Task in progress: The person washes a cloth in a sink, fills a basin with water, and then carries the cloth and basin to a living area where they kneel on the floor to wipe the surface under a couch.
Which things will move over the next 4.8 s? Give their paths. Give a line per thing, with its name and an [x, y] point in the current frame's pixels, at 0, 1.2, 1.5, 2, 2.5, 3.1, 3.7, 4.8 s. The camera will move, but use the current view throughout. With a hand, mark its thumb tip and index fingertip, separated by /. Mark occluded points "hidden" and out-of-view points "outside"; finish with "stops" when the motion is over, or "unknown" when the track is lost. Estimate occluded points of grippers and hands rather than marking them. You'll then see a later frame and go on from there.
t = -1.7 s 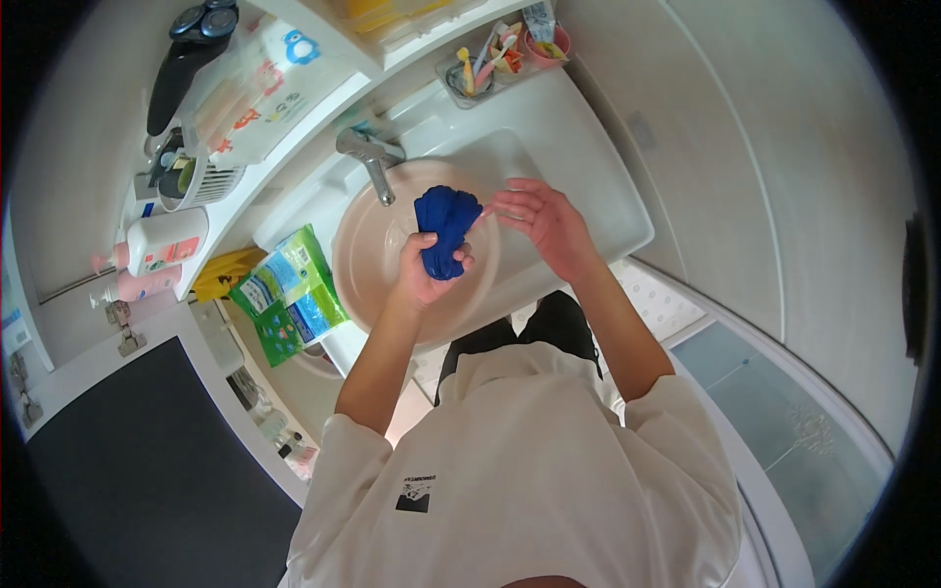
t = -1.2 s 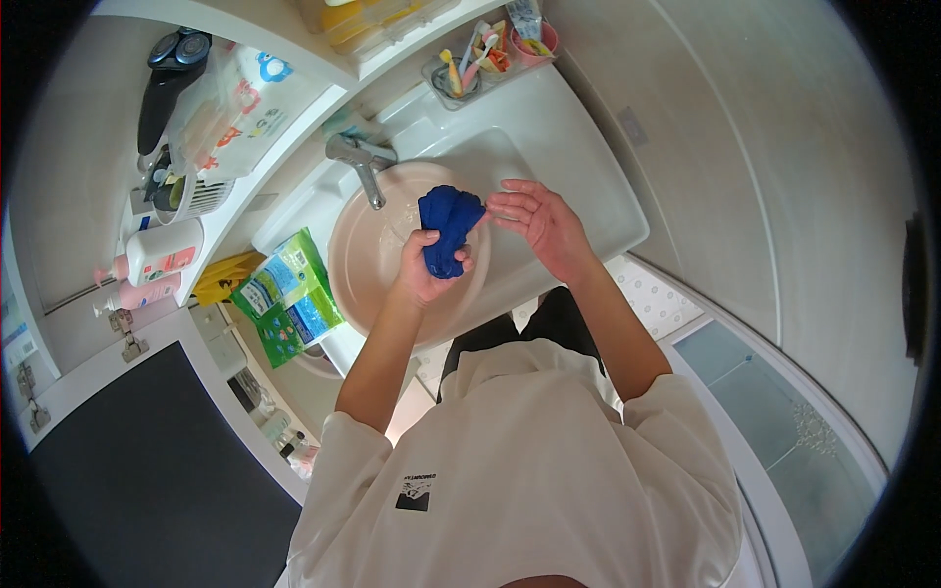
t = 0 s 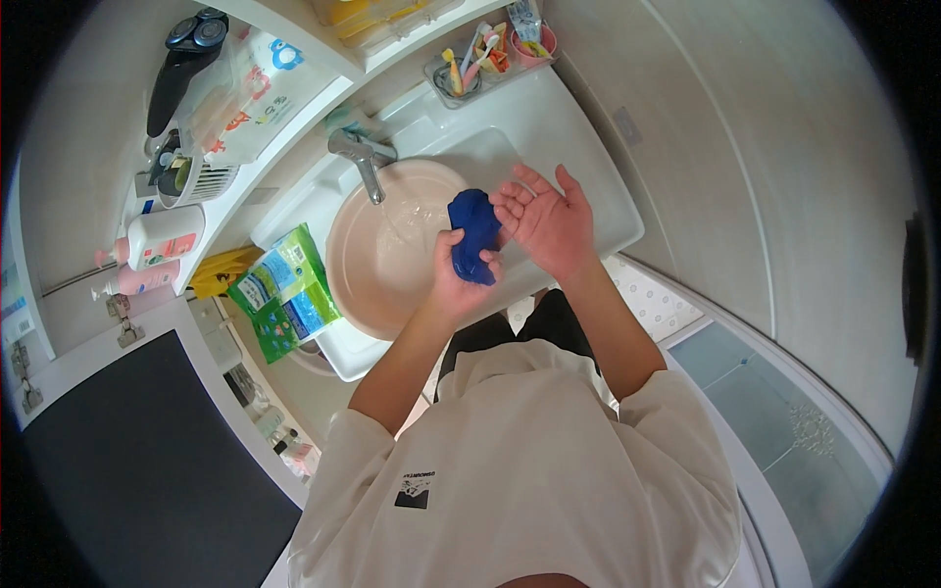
blue cloth: [473, 234] [474, 227] [469, 222] [454, 224] [440, 223] [409, 228] [417, 227] [433, 228]
left hand: [459, 234]/[497, 222] [459, 230]/[491, 214] [455, 225]/[491, 201] [431, 224]/[483, 204] [421, 226]/[468, 201] [395, 237]/[441, 200] [403, 236]/[443, 195] [421, 242]/[457, 201]
right hand: [561, 169]/[518, 167] [556, 215]/[549, 221] [565, 212]/[555, 223] [540, 216]/[535, 195] [511, 202]/[507, 198] [560, 225]/[550, 224] [509, 278]/[504, 255] [604, 186]/[543, 172]

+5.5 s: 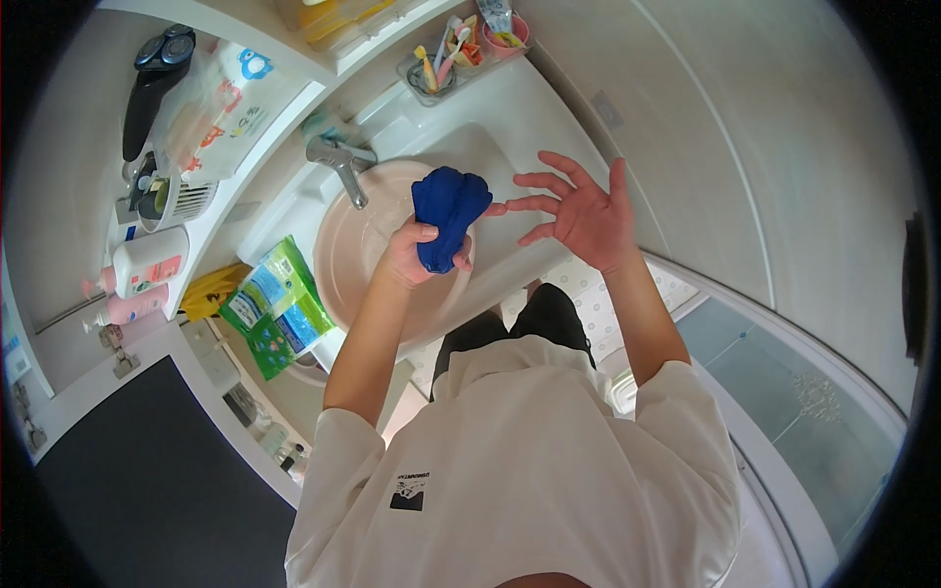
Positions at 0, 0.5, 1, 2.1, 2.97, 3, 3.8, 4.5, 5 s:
blue cloth: [447, 216] [459, 214] [449, 213] [425, 227] [391, 234] [392, 234] [410, 224] [511, 234] [516, 229]
left hand: [425, 233]/[469, 198] [439, 228]/[488, 196] [431, 227]/[475, 190] [414, 242]/[446, 205] [379, 250]/[413, 202] [380, 249]/[413, 201] [398, 237]/[431, 210] [533, 240]/[529, 236] [495, 248]/[497, 231]
right hand: [625, 158]/[537, 155] [632, 155]/[545, 147] [654, 172]/[590, 152] [521, 197]/[519, 196] [509, 263]/[515, 234] [510, 265]/[516, 235] [578, 210]/[558, 201] [533, 229]/[512, 194] [511, 244]/[513, 219]

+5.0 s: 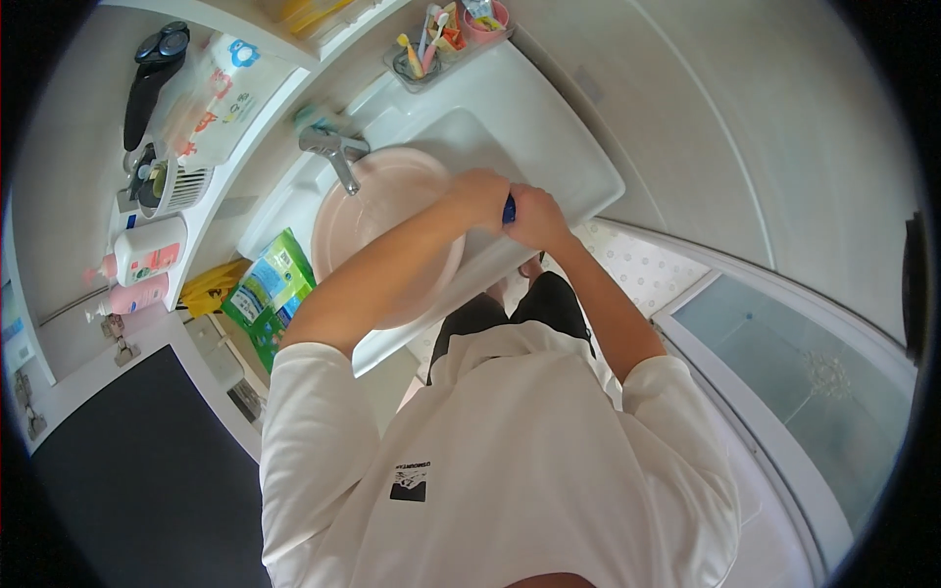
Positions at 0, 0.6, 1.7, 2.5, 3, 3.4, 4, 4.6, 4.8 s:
left hand: [488, 228]/[489, 211] [494, 223]/[494, 201] [521, 219]/[503, 219] [490, 220]/[483, 203] [496, 215]/[482, 200] [513, 212]/[526, 225] [498, 214]/[522, 214] [522, 227]/[524, 228] [527, 222]/[527, 222]
right hand: [504, 223]/[505, 199] [512, 226]/[502, 201] [507, 202]/[504, 175] [497, 219]/[503, 203] [506, 201]/[511, 161] [520, 186]/[503, 165] [504, 196]/[491, 191] [518, 204]/[504, 196] [519, 199]/[507, 194]

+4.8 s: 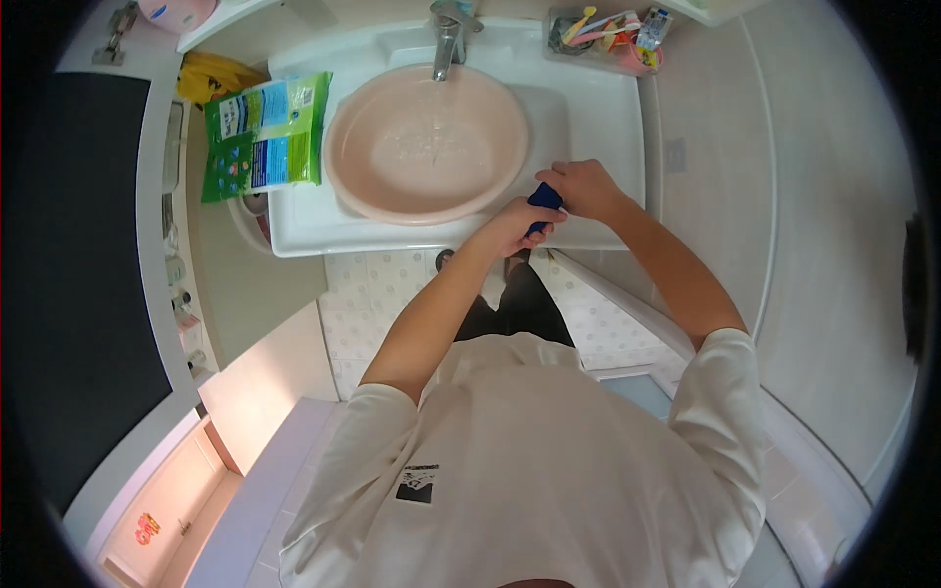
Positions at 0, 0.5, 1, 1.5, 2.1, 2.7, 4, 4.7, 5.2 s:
blue cloth: [543, 204] [542, 198] [547, 197] [540, 181] [562, 191] [570, 191] [553, 197] [557, 203] [557, 194]
left hand: [561, 218]/[557, 218] [556, 213]/[540, 210] [554, 208]/[533, 197] [554, 199]/[544, 201] [562, 215]/[581, 215] [582, 208]/[587, 209] [572, 206]/[551, 200] [573, 222]/[589, 209] [571, 211]/[565, 205]
right hand: [559, 197]/[554, 185] [553, 187]/[549, 184] [564, 194]/[560, 188] [553, 185]/[538, 171] [579, 138]/[534, 149] [541, 143]/[543, 158] [533, 136]/[545, 155] [572, 134]/[541, 143] [528, 130]/[540, 158]

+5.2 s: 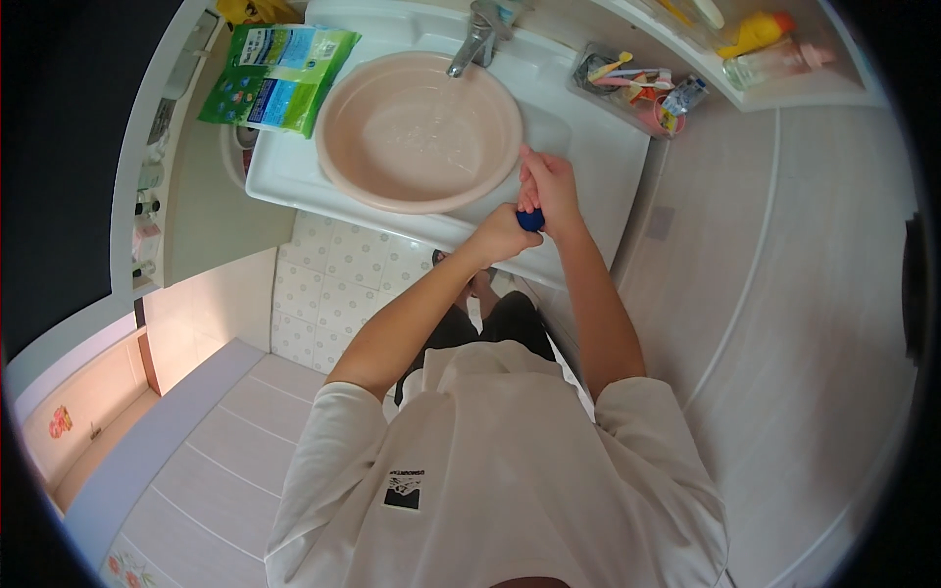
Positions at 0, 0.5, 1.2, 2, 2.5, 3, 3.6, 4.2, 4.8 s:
blue cloth: [529, 219] [523, 215] [327, 177] [321, 175] [317, 212] [300, 251] [281, 331] [278, 401] [248, 455]
pink plastic basin: [419, 131] [419, 131] [419, 131] [418, 132] [420, 151] [405, 177] [360, 220] [294, 305] [229, 386]
left hand: [538, 240]/[534, 232] [534, 233]/[521, 216] [347, 182]/[329, 176] [347, 178]/[335, 178] [344, 213]/[332, 209] [329, 249]/[318, 247] [305, 321]/[288, 309] [289, 394]/[278, 383] [253, 450]/[245, 442]
right hand: [522, 148]/[524, 179] [525, 152]/[524, 177] [501, 70]/[502, 39] [501, 143]/[504, 125] [510, 161]/[515, 132] [502, 181]/[506, 152] [466, 201]/[464, 164] [367, 264]/[363, 224] [260, 340]/[247, 317]

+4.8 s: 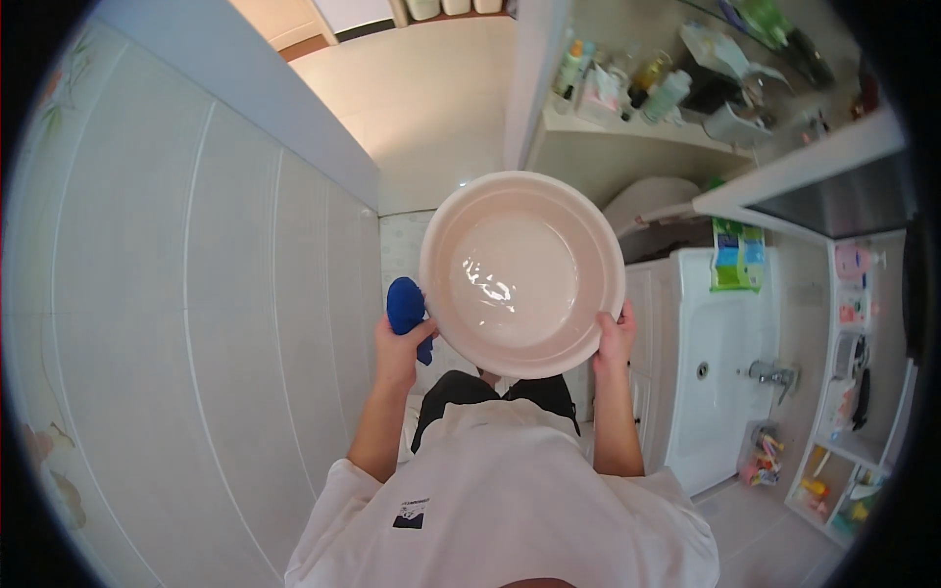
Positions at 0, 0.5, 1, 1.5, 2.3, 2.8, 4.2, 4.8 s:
blue cloth: [407, 310] [342, 234] [325, 132] [305, 39] outside outside [133, 93] [108, 152]
pink plastic basin: [522, 273] [441, 177] [407, 77] outside outside outside [127, 90] [101, 156]
left hand: [433, 323]/[423, 299] [363, 235]/[356, 223] [344, 127]/[338, 125] [321, 33]/[318, 37] outside outside [134, 86]/[134, 97] [108, 145]/[110, 155]
right hand: [598, 314]/[608, 289] [528, 198]/[534, 174] [481, 82]/[483, 69] outside outside outside [136, 73]/[132, 79] [106, 138]/[104, 146]

